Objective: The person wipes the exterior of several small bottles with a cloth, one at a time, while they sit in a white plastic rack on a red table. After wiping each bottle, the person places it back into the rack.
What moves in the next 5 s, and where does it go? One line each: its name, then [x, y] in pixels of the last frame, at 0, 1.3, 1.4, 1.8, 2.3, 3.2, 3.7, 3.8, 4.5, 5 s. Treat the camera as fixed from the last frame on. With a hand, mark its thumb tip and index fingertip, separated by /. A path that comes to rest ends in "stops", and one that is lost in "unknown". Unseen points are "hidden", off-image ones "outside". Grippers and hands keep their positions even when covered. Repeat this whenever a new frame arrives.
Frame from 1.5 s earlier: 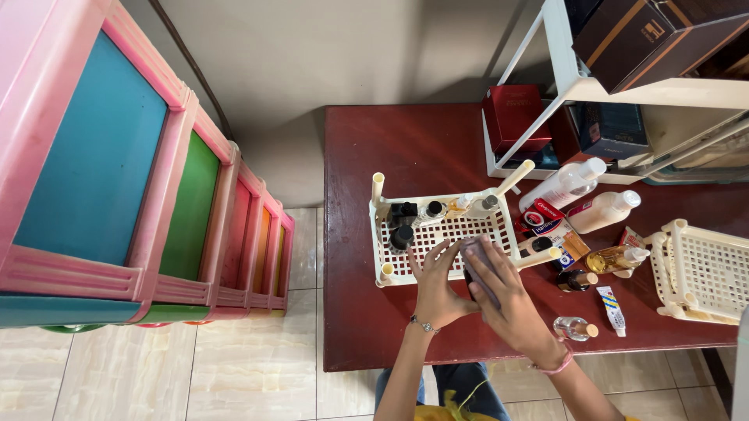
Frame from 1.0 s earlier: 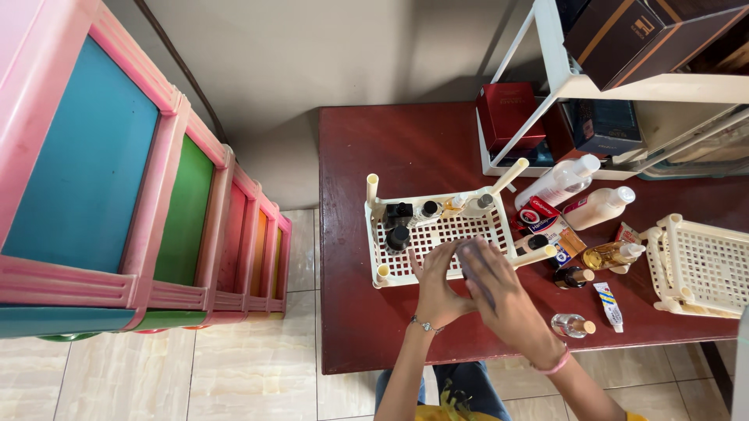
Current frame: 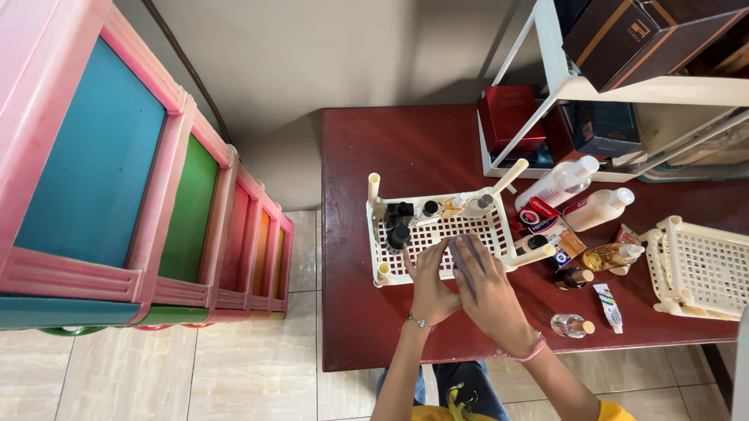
black perfume bottle: [458, 270] [446, 242] [444, 242] [435, 240] [445, 240] [440, 246] [438, 249] stops
grey-purple cloth: [465, 262] [467, 250] [465, 249] [442, 252] [472, 263] [457, 243] [450, 251] [444, 255] [461, 248] [459, 246]
left hand: [475, 286]/[449, 239] [455, 278]/[434, 209] [455, 278]/[433, 209] [446, 268]/[426, 205] [459, 277]/[435, 208] [451, 286]/[433, 214] [451, 287]/[433, 213] [445, 278]/[431, 212] [452, 296]/[436, 220] [456, 290]/[430, 217]
right hand: [458, 273]/[459, 240] [447, 253]/[460, 219] [446, 255]/[458, 220] [433, 279]/[432, 239] [478, 236]/[465, 231] [435, 259]/[456, 212] [434, 260]/[447, 224] [429, 270]/[442, 229] [445, 246]/[454, 226] [444, 245]/[453, 225]

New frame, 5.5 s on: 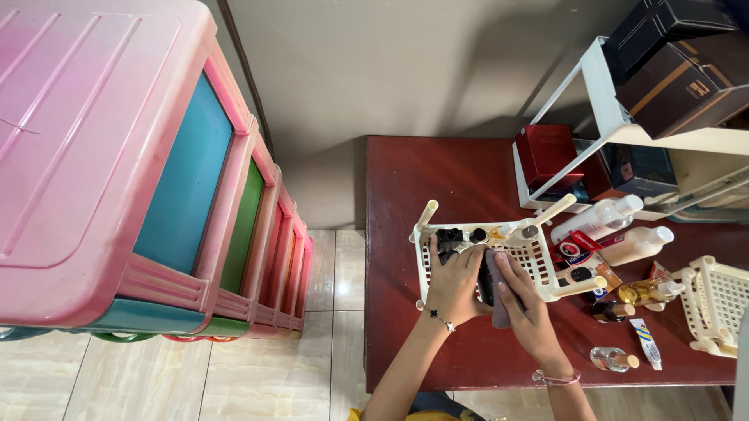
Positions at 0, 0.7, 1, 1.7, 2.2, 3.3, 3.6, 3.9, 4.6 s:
black perfume bottle: [486, 281] [495, 274] [499, 276] [493, 269] [487, 270] [490, 269] [489, 270] [491, 267] [491, 257]
grey-purple cloth: [499, 287] [514, 275] [520, 285] [512, 298] [503, 272] [509, 276] [506, 275] [507, 272] [510, 256]
left hand: [501, 313]/[481, 245] [508, 310]/[490, 239] [507, 313]/[495, 240] [499, 304]/[485, 235] [500, 306]/[486, 236] [500, 298]/[485, 234] [496, 296]/[485, 234] [504, 307]/[485, 234] [502, 296]/[482, 229]
right hand: [500, 286]/[498, 257] [504, 271]/[510, 243] [518, 257]/[498, 262] [507, 294]/[520, 262] [494, 273]/[506, 242] [492, 283]/[508, 249] [489, 286]/[505, 248] [507, 261]/[505, 243] [488, 272]/[498, 236]

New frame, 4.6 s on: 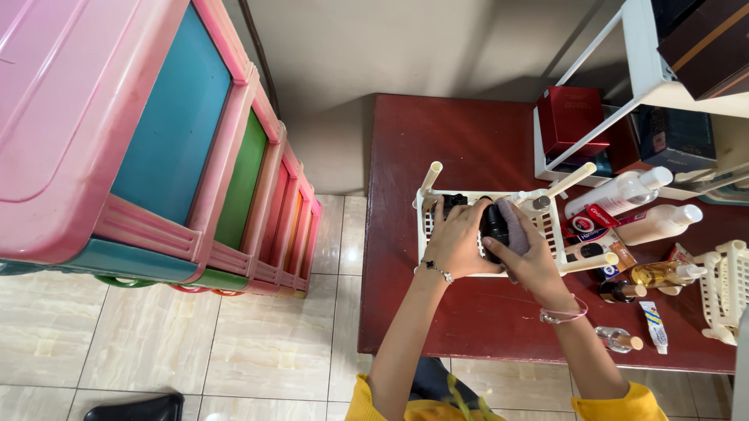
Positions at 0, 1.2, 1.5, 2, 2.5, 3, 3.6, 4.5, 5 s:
grey-purple cloth: [514, 232] [520, 262] [520, 230] [498, 214] [496, 203] [514, 222] [505, 220] [505, 218] [514, 247]
right hand: [489, 247]/[504, 210] [521, 224]/[502, 221] [500, 233]/[509, 212] [483, 229]/[497, 186] [485, 204]/[486, 181] [487, 225]/[485, 219] [479, 229]/[494, 203] [482, 238]/[501, 203] [488, 233]/[485, 239]

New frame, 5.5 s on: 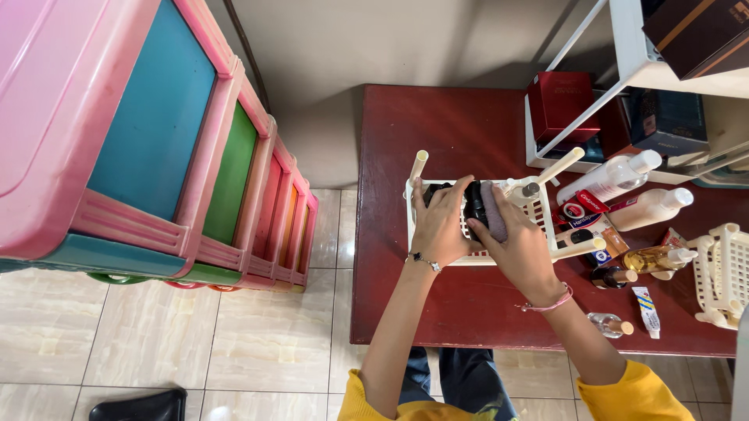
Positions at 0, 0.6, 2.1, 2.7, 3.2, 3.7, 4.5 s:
black perfume bottle: [474, 210] [484, 219] [489, 219] [495, 218] [530, 230] [524, 235] [532, 248]
grey-purple cloth: [493, 212] [503, 224] [513, 244] [511, 221] [553, 239] [540, 232] [547, 250]
left hand: [489, 247]/[470, 176] [497, 256]/[482, 183] [503, 257]/[484, 182] [491, 245]/[482, 179] [543, 264]/[531, 188] [525, 269]/[514, 201] [540, 285]/[530, 210]
right hand: [470, 223]/[495, 185] [499, 195]/[483, 205] [511, 200]/[488, 205] [485, 228]/[499, 206] [556, 207]/[526, 204] [515, 230]/[517, 218] [532, 230]/[520, 228]

